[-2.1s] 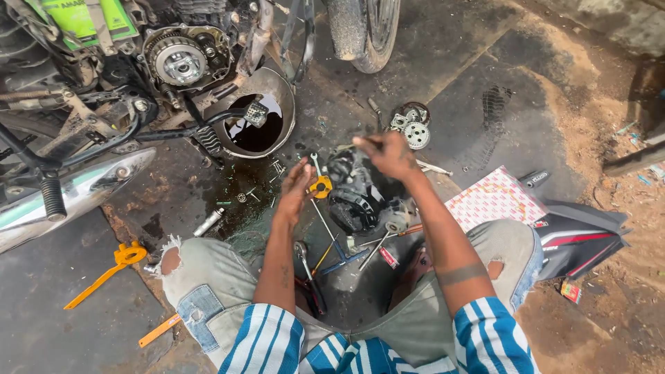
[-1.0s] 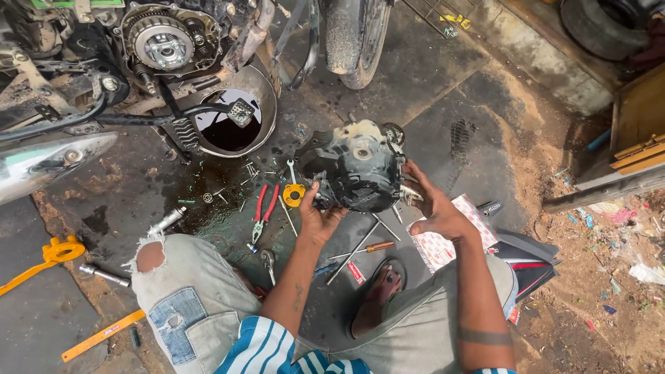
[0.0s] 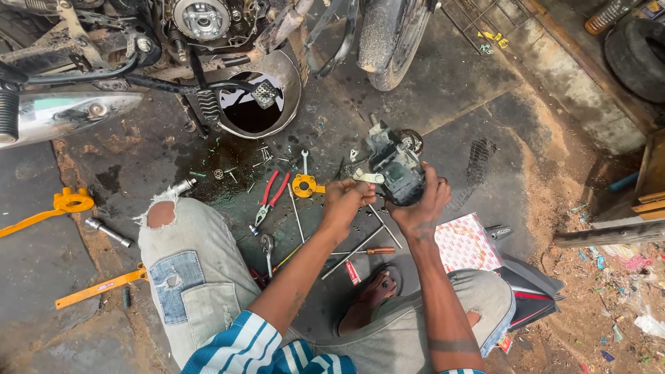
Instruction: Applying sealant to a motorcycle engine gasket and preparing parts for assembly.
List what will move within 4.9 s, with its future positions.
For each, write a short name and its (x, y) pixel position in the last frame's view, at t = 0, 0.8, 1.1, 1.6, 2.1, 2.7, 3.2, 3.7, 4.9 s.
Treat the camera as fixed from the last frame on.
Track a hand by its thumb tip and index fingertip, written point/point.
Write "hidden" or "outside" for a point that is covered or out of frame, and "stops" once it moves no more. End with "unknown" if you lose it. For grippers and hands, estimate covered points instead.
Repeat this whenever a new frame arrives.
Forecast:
engine clutch cover: (395, 166) (393, 192) (393, 195) (355, 237) (346, 246) (346, 253) (343, 259) (337, 262) (344, 267)
left hand: (364, 181)/(369, 184) (365, 211)/(351, 198) (361, 204)/(354, 200) (333, 228)/(315, 236) (322, 257)/(314, 243) (323, 269)/(312, 253) (319, 273)/(313, 252) (316, 280)/(304, 259) (324, 278)/(305, 264)
right hand: (388, 198)/(424, 163) (386, 228)/(388, 185) (380, 228)/(379, 187) (343, 265)/(336, 232) (401, 256)/(403, 255) (401, 247)/(403, 244) (347, 250)/(349, 243) (330, 271)/(324, 266) (340, 279)/(335, 270)

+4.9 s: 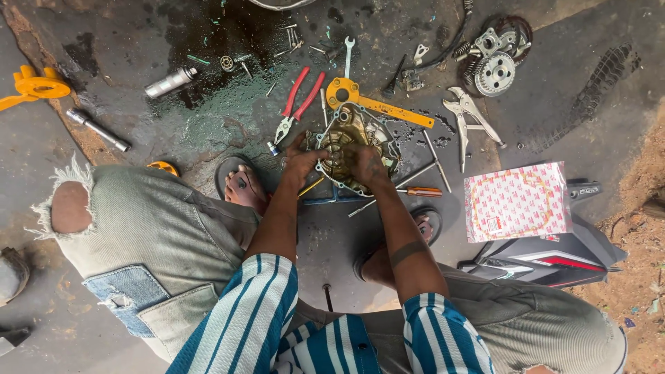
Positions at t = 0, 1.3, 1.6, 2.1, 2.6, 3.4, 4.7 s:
engine clutch cover: (356, 148) (443, 158) (463, 157) (442, 97) hidden hidden hidden
red-and-white gasket packet: (516, 202) (516, 202) (516, 202) (516, 202) (516, 202) (516, 202) (655, 104)
left hand: (328, 156)/(306, 132) (414, 166)/(406, 155) (440, 162)/(430, 155) (430, 106)/(404, 109) (407, 112)/(399, 108) (338, 49)/(333, 43) outside
right hand: (349, 159)/(344, 148) (536, 161)/(557, 131) (508, 155)/(528, 131) (481, 172)/(505, 150) (526, 193)/(525, 189) (500, 132)/(504, 133) (629, 143)/(630, 136)

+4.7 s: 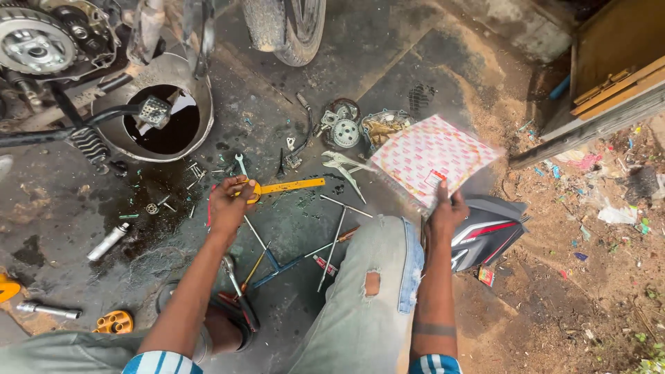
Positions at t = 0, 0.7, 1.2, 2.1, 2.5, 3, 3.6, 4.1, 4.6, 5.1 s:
red-and-white gasket packet: (432, 160) (159, 352) (223, 333) (230, 326) (250, 280) (253, 275) (237, 286) (218, 278) (263, 230) (282, 231)
left hand: (251, 185)/(244, 180) (92, 308)/(97, 290) (203, 288)/(180, 278) (210, 307)/(180, 289) (211, 280)/(170, 250) (213, 281)/(203, 264) (201, 289)/(193, 273) (197, 294)/(172, 264) (198, 290)/(183, 263) (228, 275)/(219, 265)
right hand: (440, 185)/(440, 180) (188, 296)/(151, 235) (237, 269)/(225, 264) (259, 280)/(241, 257) (243, 284)/(227, 255) (260, 252)/(248, 258) (248, 280)/(233, 268) (246, 260)/(239, 254) (276, 210)/(277, 192) (312, 202)/(314, 186)

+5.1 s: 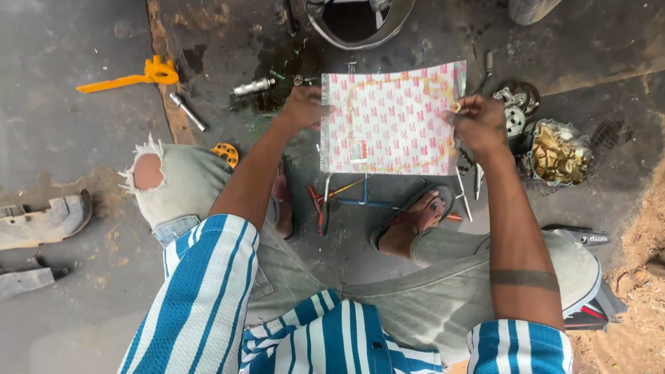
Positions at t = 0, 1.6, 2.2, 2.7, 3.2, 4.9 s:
red-and-white gasket packet: (391, 119) (305, 179) stops
left hand: (331, 112)/(324, 101) (173, 316)/(162, 318) (122, 168)/(116, 164) (437, 119)/(450, 87) (376, 185)/(396, 176) outside
right hand: (441, 117)/(452, 109) (412, 142)/(411, 128) (382, 194)/(387, 171) (430, 198)/(442, 180) (461, 207)/(478, 186) unknown

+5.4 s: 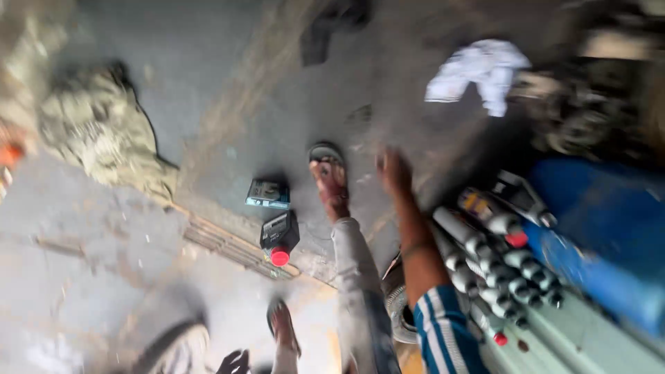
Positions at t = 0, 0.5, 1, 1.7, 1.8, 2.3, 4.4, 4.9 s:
black rag: (332, 29) (332, 29) (263, 194) outside outside outside hidden (225, 328)
ribbed amber plastic bottle: outside outside outside outside outside outside (372, 234) (351, 175)
right hand: (375, 161)/(384, 155) (293, 56)/(299, 49) (135, 257)/(122, 254) outside outside outside (396, 254)/(405, 230) (386, 199)/(398, 179)

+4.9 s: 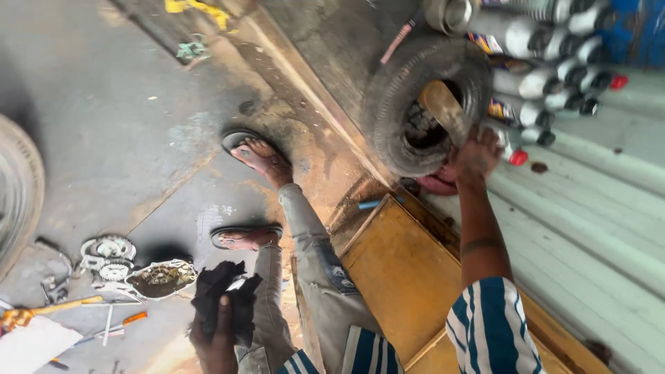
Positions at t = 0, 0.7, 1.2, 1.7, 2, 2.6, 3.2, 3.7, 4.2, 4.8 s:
black rag: (226, 299) outside outside outside outside outside outside outside outside outside
ribbed amber plastic bottle: (445, 109) outside hidden hidden hidden hidden hidden hidden hidden hidden
left hand: (224, 300)/(220, 289) outside outside outside outside outside outside outside outside outside
right hand: (451, 151)/(474, 127) outside outside outside outside outside outside outside outside outside

